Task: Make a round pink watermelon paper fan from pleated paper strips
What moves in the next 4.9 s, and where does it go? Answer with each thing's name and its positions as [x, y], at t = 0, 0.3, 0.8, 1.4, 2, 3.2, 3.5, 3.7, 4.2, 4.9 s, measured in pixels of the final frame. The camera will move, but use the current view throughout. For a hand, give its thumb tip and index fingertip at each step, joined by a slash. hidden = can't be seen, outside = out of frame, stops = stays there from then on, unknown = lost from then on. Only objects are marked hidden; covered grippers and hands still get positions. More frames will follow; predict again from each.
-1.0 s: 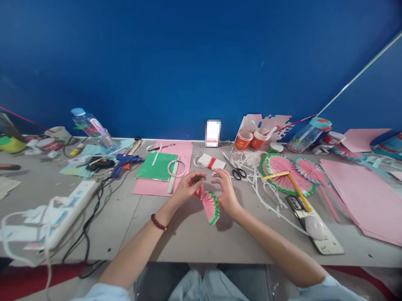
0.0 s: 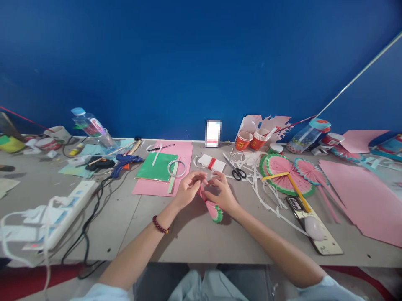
pink pleated paper strip with green edges: [209, 200] [207, 197] [212, 188] [211, 188] [207, 186] stops
left hand: [201, 181]/[206, 176] [203, 184]/[207, 174] [211, 186]/[209, 178] [212, 186]/[209, 184] [209, 184]/[207, 181] [212, 188]/[210, 182] [212, 188]/[209, 179] [212, 188]/[207, 176] stops
right hand: [205, 193]/[207, 188] [208, 191]/[207, 190] [213, 181]/[213, 182] [214, 181]/[213, 180] [215, 180]/[219, 169] [214, 182]/[216, 176] [214, 181]/[216, 175] [214, 181]/[217, 174] stops

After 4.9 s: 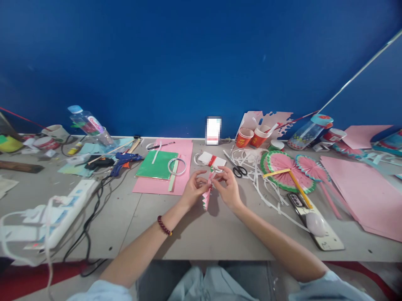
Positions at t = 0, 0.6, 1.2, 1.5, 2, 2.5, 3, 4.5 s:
left hand: [212, 185]/[206, 172] [213, 184]/[210, 180] [212, 183]/[211, 180] [211, 183]/[211, 180] [212, 184]/[211, 180] [214, 184]/[213, 180] [215, 186]/[212, 179] [213, 184]/[208, 184]

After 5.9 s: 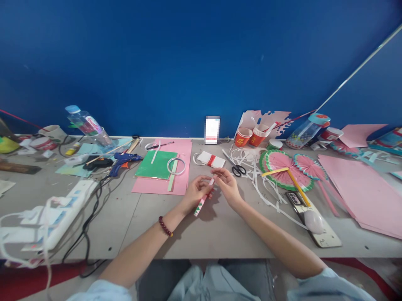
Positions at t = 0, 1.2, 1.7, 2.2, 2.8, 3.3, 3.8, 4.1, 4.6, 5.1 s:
pink pleated paper strip with green edges: [206, 193] [203, 194] [203, 194] [208, 189] [208, 184] [209, 184] [208, 180] stops
left hand: [215, 186]/[212, 181] [213, 181]/[214, 188] [214, 183]/[215, 187] [214, 184]/[215, 187] [210, 183]/[212, 187] [211, 185]/[212, 191] [210, 182]/[212, 183] [211, 184]/[213, 188] stops
right hand: [214, 177]/[214, 172] [211, 180]/[209, 181] [213, 179]/[214, 180] [218, 174]/[217, 172] [214, 178]/[223, 162] [211, 180]/[217, 164] [215, 182]/[212, 181] [214, 182]/[209, 181] stops

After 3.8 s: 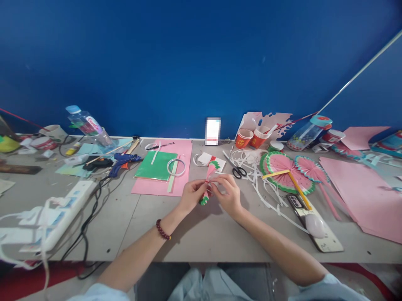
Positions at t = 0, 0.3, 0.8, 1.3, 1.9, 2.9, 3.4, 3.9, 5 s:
thin white tie: [224, 174] [224, 174] [224, 174] [224, 174] [224, 174] [224, 174] [219, 172] [214, 175] [211, 183]
left hand: [210, 184]/[213, 185] [211, 186]/[213, 190] [210, 188]/[212, 194] [209, 187]/[213, 192] [212, 189]/[214, 196] [207, 182]/[211, 184] [209, 182]/[212, 183] [209, 181]/[210, 183] [211, 186]/[215, 189]
right hand: [215, 184]/[212, 183] [214, 184]/[209, 183] [214, 184]/[209, 185] [213, 184]/[209, 183] [215, 185]/[210, 185] [236, 165]/[235, 167] [225, 174]/[220, 169] [222, 178]/[217, 177] [215, 183]/[211, 184]

